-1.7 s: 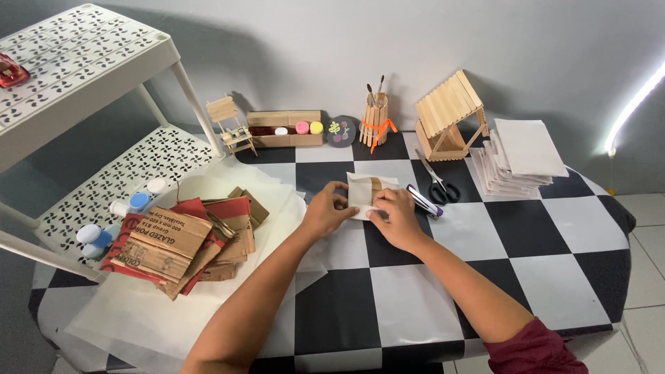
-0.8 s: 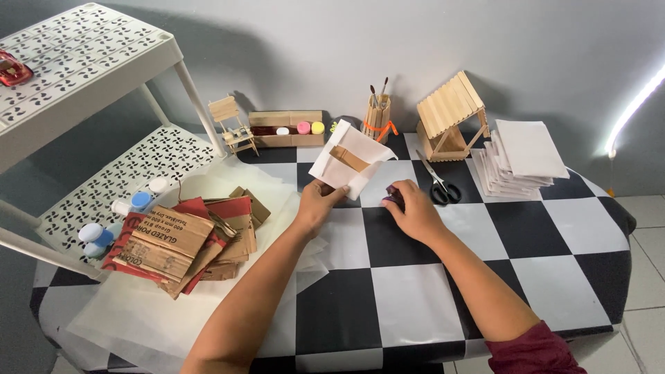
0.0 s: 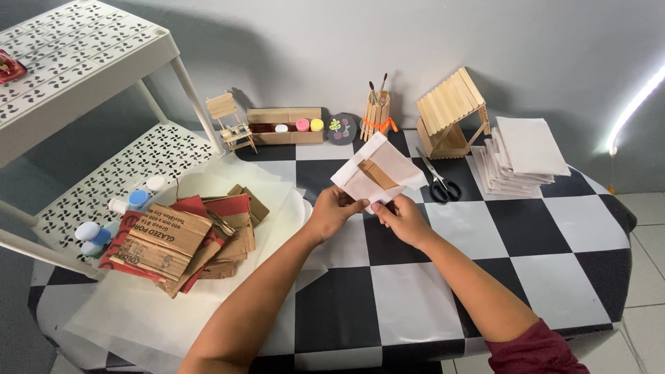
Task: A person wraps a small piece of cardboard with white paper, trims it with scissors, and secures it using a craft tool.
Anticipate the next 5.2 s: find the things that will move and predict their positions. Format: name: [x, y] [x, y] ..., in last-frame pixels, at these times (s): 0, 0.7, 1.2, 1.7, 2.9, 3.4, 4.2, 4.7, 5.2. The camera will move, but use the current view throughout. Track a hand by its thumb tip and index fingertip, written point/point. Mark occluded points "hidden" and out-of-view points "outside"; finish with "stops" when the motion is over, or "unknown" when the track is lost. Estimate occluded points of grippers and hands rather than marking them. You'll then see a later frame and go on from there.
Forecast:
cardboard piece wrapped in white paper: [376, 173] [378, 172] [358, 166] [355, 180] [353, 190] stops
purple and white stapler: [389, 207] [388, 207] [395, 196] [418, 201] stops
left hand: [371, 204]/[368, 192] [371, 200]/[364, 189] [339, 185]/[338, 173] [333, 190]/[324, 166] [360, 219]/[362, 202] [360, 214]/[360, 213] [362, 213]/[357, 213] [362, 208]/[356, 209] [365, 205]/[357, 211]
right hand: [372, 202]/[378, 214] [371, 204]/[375, 216] [388, 204]/[396, 187] [381, 208]/[382, 202] [376, 212]/[377, 211] [377, 218]/[376, 213] [376, 215]/[377, 214] [376, 210]/[379, 212] [377, 203]/[390, 192]

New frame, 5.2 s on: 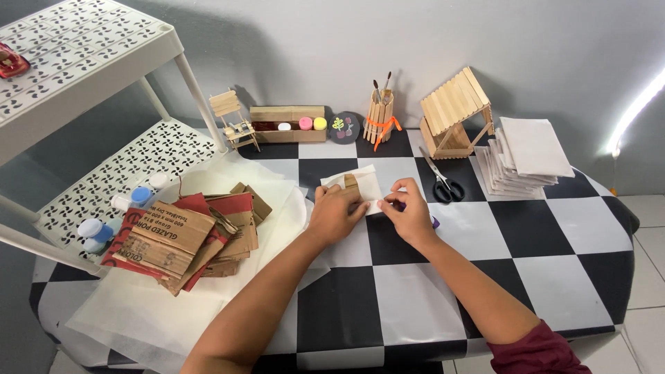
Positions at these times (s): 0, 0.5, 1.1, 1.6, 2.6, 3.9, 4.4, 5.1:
cardboard piece wrapped in white paper: [353, 189] [360, 178] [362, 171] [339, 162] [364, 177] [356, 182] stops
purple and white stapler: [430, 218] [430, 218] [430, 218] [412, 204] [385, 204] [380, 208] [381, 209] [389, 217]
left hand: [368, 206]/[359, 212] [363, 193]/[341, 166] [383, 198]/[356, 176] [361, 180]/[339, 172] [384, 198]/[370, 195] [362, 211]/[375, 192] [381, 213]/[373, 210] [376, 217]/[368, 217]
right hand: [379, 204]/[393, 193] [388, 198]/[396, 171] [385, 199]/[403, 170] [394, 213]/[416, 199] [377, 200]/[376, 205] [390, 194]/[382, 191] [380, 201]/[376, 195] [413, 180]/[403, 180]

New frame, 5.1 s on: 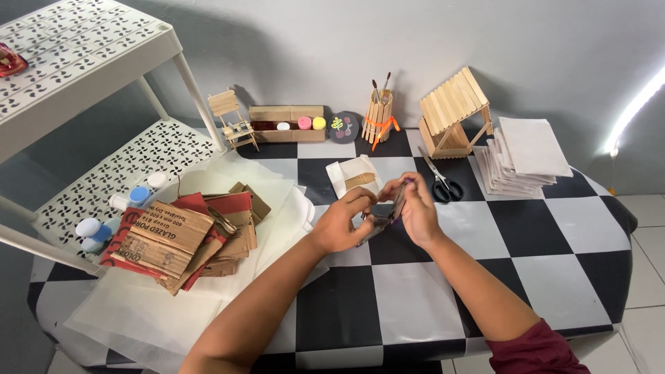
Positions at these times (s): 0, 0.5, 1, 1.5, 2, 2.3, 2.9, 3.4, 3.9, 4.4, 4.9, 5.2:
purple and white stapler: [387, 216] [403, 204] [361, 178] [297, 197] [305, 193] [305, 197] [296, 203] [301, 202] [302, 202] [297, 197] stops
left hand: [374, 217]/[366, 217] [384, 240]/[389, 196] [322, 163]/[323, 155] [286, 160]/[298, 159] [295, 167]/[287, 156] [299, 169]/[287, 159] [298, 159]/[283, 156] [307, 162]/[289, 155] [308, 164]/[290, 154] [299, 167]/[286, 156] stops
right hand: [412, 180]/[402, 179] [442, 172]/[428, 169] [399, 185]/[404, 175] [342, 223]/[337, 223] [304, 169]/[301, 167] [247, 135]/[243, 131] [230, 125]/[231, 118] [236, 126]/[245, 126] [236, 126]/[247, 129] [227, 121]/[230, 115] [233, 123]/[237, 119] [235, 122]/[234, 116]

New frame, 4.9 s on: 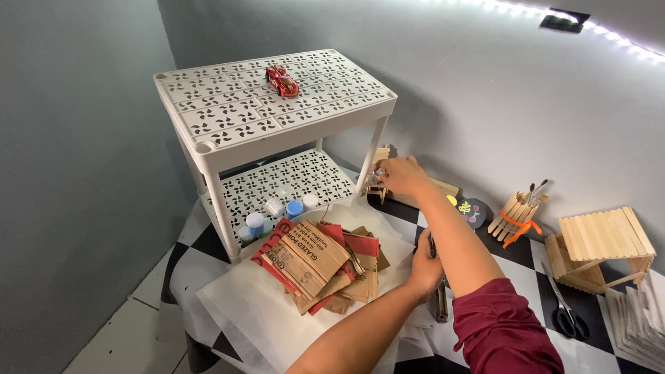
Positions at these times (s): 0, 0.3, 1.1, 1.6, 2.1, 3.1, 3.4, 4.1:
purple and white stapler: [439, 279] [438, 278] [429, 272] [427, 272] [425, 284] [444, 285] stops
small strip of staples: [379, 173] [380, 174] [452, 232] [458, 259] [463, 263] [467, 263] [457, 267] [449, 271]
left hand: [457, 245]/[429, 226] [453, 246]/[429, 226] [434, 241]/[432, 226] [434, 233]/[439, 230] [436, 241]/[445, 240] [456, 280]/[451, 233] [446, 299]/[455, 234] [445, 292]/[448, 238]
right hand: [380, 175]/[381, 173] [383, 176]/[380, 169] [455, 235]/[455, 219] [460, 265]/[461, 251] [463, 266]/[464, 251] [469, 268]/[469, 251] [462, 278]/[461, 259] [454, 277]/[453, 265]

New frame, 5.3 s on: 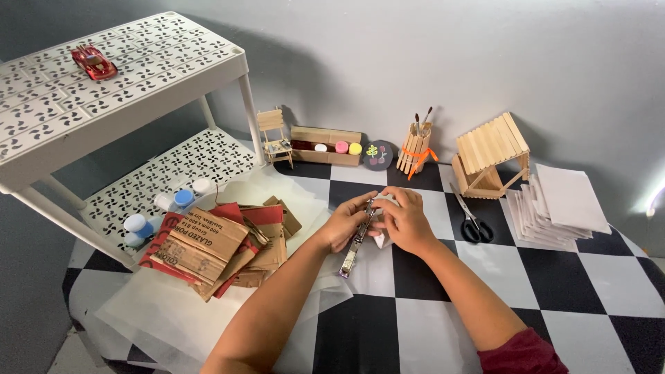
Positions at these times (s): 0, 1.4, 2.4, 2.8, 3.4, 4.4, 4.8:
cardboard piece wrapped in white paper: [384, 220] [384, 220] [384, 220] [384, 220] [405, 223] [368, 181] [372, 180]
purple and white stapler: [359, 235] [378, 217] [380, 211] [398, 189] [413, 202] [405, 207] [396, 211]
left hand: [371, 219]/[377, 193] [381, 215]/[384, 192] [389, 219]/[390, 203] [375, 206]/[368, 177] [373, 216]/[367, 203] [370, 194]/[362, 191] [375, 196]/[365, 194]
right hand: [388, 213]/[373, 206] [365, 233]/[381, 184] [373, 223]/[373, 197] [387, 201]/[398, 184] [401, 213]/[413, 192] [389, 202]/[389, 199] [378, 210]/[383, 204]

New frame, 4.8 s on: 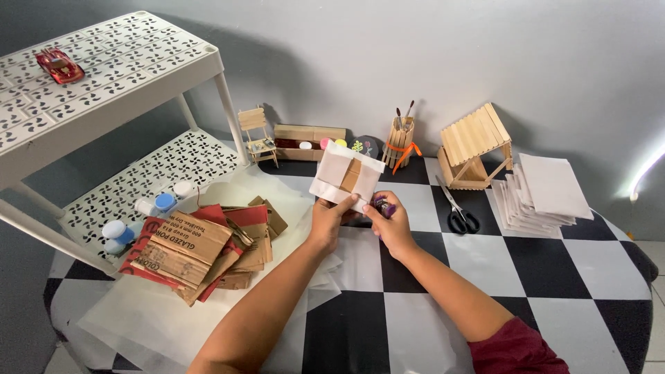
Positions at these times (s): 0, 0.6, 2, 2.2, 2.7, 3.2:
cardboard piece wrapped in white paper: [348, 177] [349, 173] [349, 170] [353, 173] [354, 175] [383, 196]
purple and white stapler: [383, 207] [385, 204] [377, 209] [378, 211] [380, 214] [423, 177]
left hand: [361, 193]/[351, 191] [355, 192]/[348, 187] [359, 191]/[355, 189] [362, 194]/[358, 190] [365, 196]/[360, 195] [355, 200]/[361, 181]
right hand: [365, 206]/[370, 201] [373, 200]/[373, 196] [380, 192]/[368, 188] [381, 193]/[370, 193] [382, 191]/[374, 199] [420, 196]/[430, 175]

